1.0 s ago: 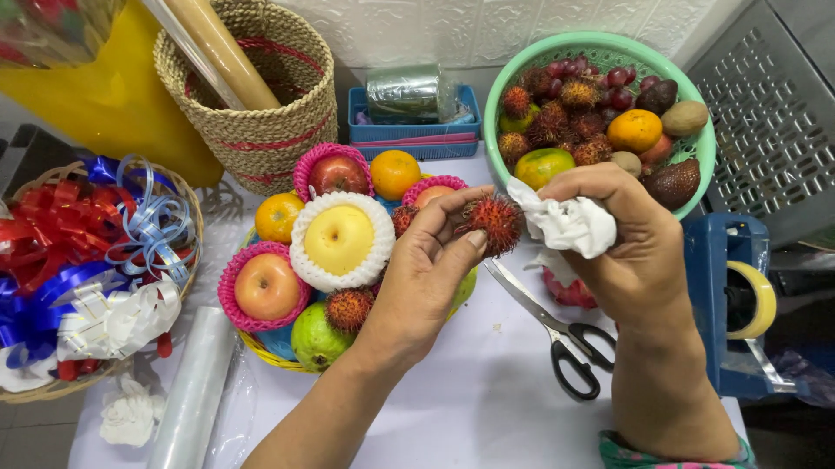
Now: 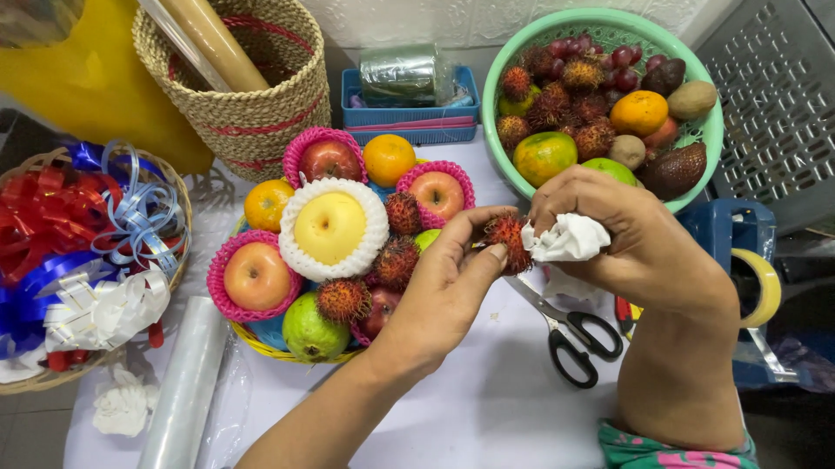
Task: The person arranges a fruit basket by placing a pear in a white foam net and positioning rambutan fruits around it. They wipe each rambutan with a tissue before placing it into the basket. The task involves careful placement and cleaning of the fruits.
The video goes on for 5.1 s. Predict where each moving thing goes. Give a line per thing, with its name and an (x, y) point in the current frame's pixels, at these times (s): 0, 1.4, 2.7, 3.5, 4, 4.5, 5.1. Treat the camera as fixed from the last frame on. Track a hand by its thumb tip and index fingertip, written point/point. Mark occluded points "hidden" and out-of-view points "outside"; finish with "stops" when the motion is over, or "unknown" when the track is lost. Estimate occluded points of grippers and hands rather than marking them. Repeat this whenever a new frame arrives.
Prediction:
red spiky rambutan: (509, 242) (493, 266) (483, 274) (476, 275) (485, 272) (493, 272) (499, 300)
crumpled white tissue: (566, 240) (537, 254) (515, 260) (497, 277) (542, 246) (531, 257) (550, 265)
left hand: (503, 247)/(513, 213) (483, 274)/(493, 235) (474, 280)/(479, 258) (482, 286)/(483, 264) (477, 283)/(480, 254) (471, 278)/(481, 261) (497, 305)/(495, 278)
right hand: (538, 254)/(539, 239) (514, 261)/(514, 231) (495, 267)/(496, 241) (485, 282)/(475, 258) (529, 242)/(518, 227) (511, 259)/(493, 240) (518, 267)/(514, 258)

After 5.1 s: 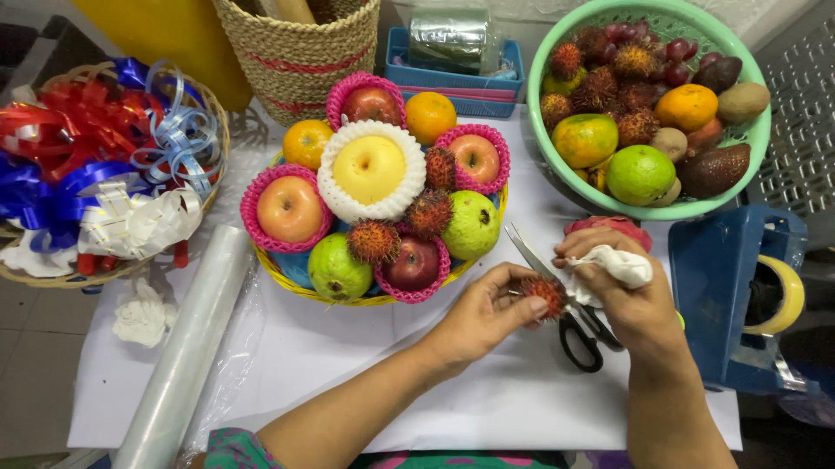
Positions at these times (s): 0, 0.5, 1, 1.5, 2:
red spiky rambutan: (544, 297) (361, 251) (325, 226) (336, 229) (342, 232)
crumpled white tissue: (609, 268) (606, 263) (601, 269) (561, 293) (427, 293)
left hand: (543, 301)/(541, 275) (380, 296)/(349, 215) (343, 245)/(318, 199) (345, 249)/(330, 196) (349, 256)/(336, 200)
right hand: (574, 265)/(569, 256) (580, 257)/(572, 255) (573, 260)/(568, 260) (525, 292)/(521, 276) (390, 279)/(415, 222)

